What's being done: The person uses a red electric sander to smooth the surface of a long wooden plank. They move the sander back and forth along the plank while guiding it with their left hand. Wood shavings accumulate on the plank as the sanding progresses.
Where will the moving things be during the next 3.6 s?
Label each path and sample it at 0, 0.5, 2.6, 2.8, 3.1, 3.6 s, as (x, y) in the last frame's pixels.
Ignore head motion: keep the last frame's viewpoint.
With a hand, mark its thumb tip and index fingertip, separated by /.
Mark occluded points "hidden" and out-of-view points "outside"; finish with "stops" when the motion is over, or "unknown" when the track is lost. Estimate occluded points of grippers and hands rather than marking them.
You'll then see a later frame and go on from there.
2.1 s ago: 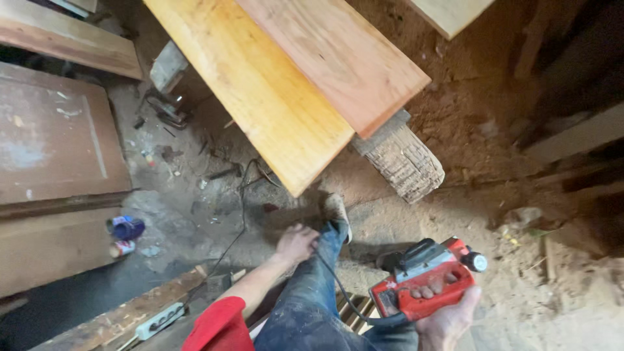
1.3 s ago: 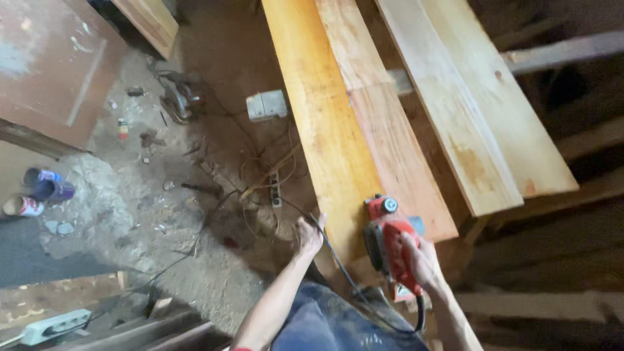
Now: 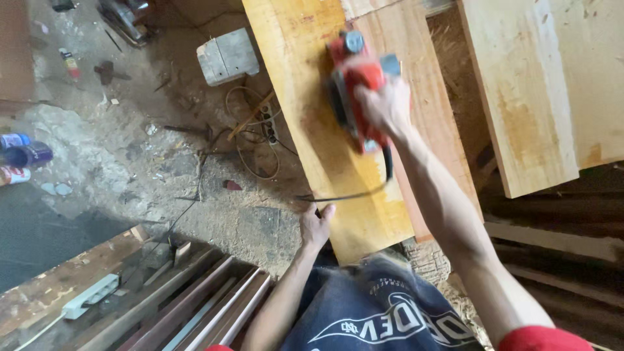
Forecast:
red electric planer: (361, 90) (367, 138) (388, 142) (415, 226) (399, 220) (352, 137)
black power cord: (346, 197) (348, 204) (415, 237) (410, 238) (400, 241) (385, 245)
left hand: (332, 206)/(324, 199) (333, 209)/(324, 197) (342, 149)/(330, 130) (341, 150)/(329, 131) (329, 152)/(321, 137) (305, 163)/(296, 153)
right hand: (361, 92)/(367, 89) (380, 150)/(386, 128) (397, 150)/(404, 137) (419, 255)/(433, 230) (403, 252)/(416, 226) (352, 132)/(364, 109)

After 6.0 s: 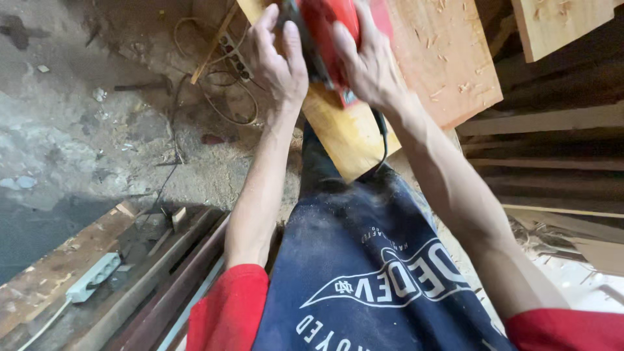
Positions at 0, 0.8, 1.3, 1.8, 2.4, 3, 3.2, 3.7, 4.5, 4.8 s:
red electric planer: (330, 31) (361, 125) (336, 125) (310, 126) (265, 3) (391, 137) (347, 10) outside outside outside
black power cord: (385, 148) hidden hidden (331, 200) (323, 130) (328, 213) (295, 135) outside (294, 23) outside
left hand: (291, 26)/(275, 9) (379, 76)/(367, 77) (209, 67)/(215, 66) (278, 127)/(281, 126) (312, 192)/(310, 188) (251, 113)/(253, 113) outside outside outside outside
right hand: (341, 28)/outside (373, 151)/(375, 119) unknown

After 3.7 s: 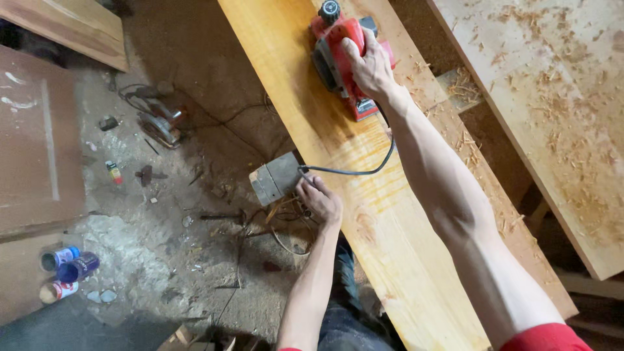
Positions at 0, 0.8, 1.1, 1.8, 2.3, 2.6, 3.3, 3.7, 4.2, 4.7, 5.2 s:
red electric planer: (345, 57) (429, 144) (424, 94) (425, 84) (424, 262) (369, 143) (396, 251) (382, 236) (297, 113) (376, 308) (294, 127)
black power cord: (353, 173) (382, 255) (387, 213) (379, 207) (361, 259) (355, 264) (352, 328) (359, 332) (367, 271) outside (323, 253)
left hand: (317, 177)/(311, 175) (326, 172)/(324, 171) (325, 174)/(325, 171) (317, 175)/(313, 171) (316, 176)/(305, 170) (314, 177)/(307, 171) (315, 222)/(313, 214) (342, 228)/(341, 227) (327, 236)/(330, 231) (307, 282)/(309, 278) (274, 258)/(279, 254)
right hand: (347, 45)/(356, 27) (436, 154)/(449, 135) (433, 91)/(445, 73) (432, 74)/(443, 67) (425, 277)/(437, 254) (372, 143)/(379, 128) (418, 267)/(408, 248) (402, 250)/(394, 236) (299, 89)/(309, 107) (392, 330)/(386, 309) (289, 118)/(299, 99)

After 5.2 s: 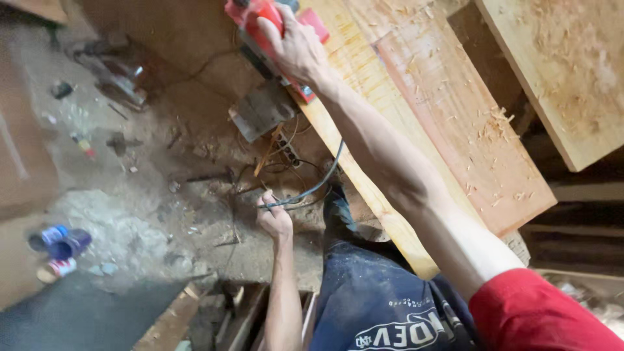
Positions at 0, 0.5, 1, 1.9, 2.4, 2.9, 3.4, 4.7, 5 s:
red electric planer: (271, 39) (444, 187) (481, 219) (487, 227) (455, 182) outside outside outside (286, 56)
black power cord: (317, 185) (366, 256) (396, 263) (400, 285) (409, 262) (347, 85) (318, 45) (289, 59) (312, 150)
left hand: (268, 196)/(273, 192) (347, 176)/(339, 159) (383, 189)/(379, 166) (396, 223)/(399, 205) (342, 192)/(354, 164) (290, 16)/outside (277, 18)/(246, 0) (253, 30)/(248, 22) (245, 82)/(244, 71)
right hand: (265, 27)/(273, 4) (442, 214)/(454, 188) (482, 247)/(490, 223) (488, 255)/(499, 231) (463, 201)/(469, 182) outside outside outside (295, 59)/(296, 51)

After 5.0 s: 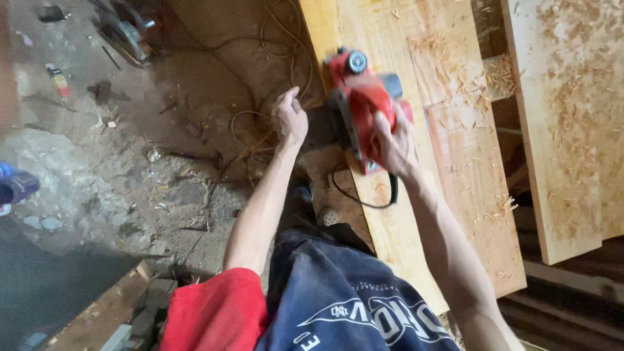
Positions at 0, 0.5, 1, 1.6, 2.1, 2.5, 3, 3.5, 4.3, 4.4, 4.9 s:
red electric planer: (367, 107) (359, 141) outside (422, 193) outside (450, 126) (460, 140) (460, 34) (494, 54) (495, 42) (526, 201)
black power cord: (363, 203) (360, 233) (352, 114) (373, 114) (390, 114) (426, 226) (448, 243) (417, 154) (454, 184) (447, 170) (487, 282)
left hand: (295, 100)/(298, 89) (289, 120)/(292, 110) (291, 116)/(294, 106) (345, 92)/(332, 72) (367, 86)/(342, 65) (360, 88)/(340, 66) (386, 92)/(370, 62) (386, 92)/(371, 62) (423, 108)/(408, 70) stops
right hand: (378, 116)/(375, 104) (367, 154)/(365, 146) outside (422, 214)/(440, 193) outside (439, 154)/(465, 133) (452, 163)/(479, 145) (458, 43)/(481, 23) (491, 59)/(516, 45) (494, 39)/(517, 26) (521, 217)/(550, 204)

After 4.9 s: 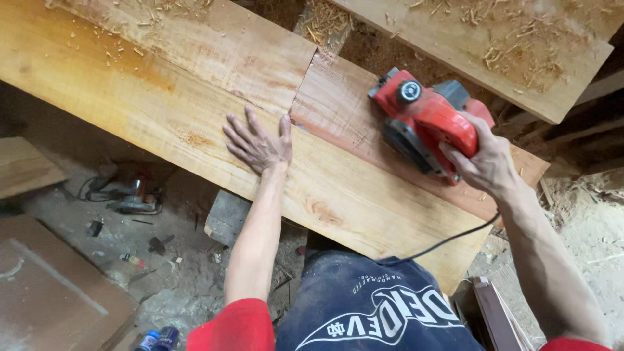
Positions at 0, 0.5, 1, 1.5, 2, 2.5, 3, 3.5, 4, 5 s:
red electric planer: (431, 125) (312, 46) (330, 69) (499, 190) (403, 175) (240, 110) (440, 207) (507, 237) (294, 146) (286, 228)
black power cord: (447, 241) (383, 182) (376, 201) (495, 287) (457, 276) (335, 209) (481, 294) (528, 319) (379, 232) (316, 279)
left hand: (286, 119)/(245, 106) (285, 118)/(245, 106) (286, 117)/(248, 107) (281, 116)/(246, 107) (260, 145)/(230, 130) (259, 137)/(229, 123) (329, 184)/(303, 171) (339, 184)/(311, 173) (345, 219)/(337, 207) (226, 288)/(227, 284)
right hand: (440, 144)/(456, 109) (315, 64)/(318, 23) (326, 88)/(332, 51) (510, 221)/(524, 190) (417, 204)/(417, 170) (231, 111)/(233, 95) (451, 244)/(456, 210) (522, 270)/(532, 239) (284, 147)/(286, 121) (287, 237)/(283, 210)

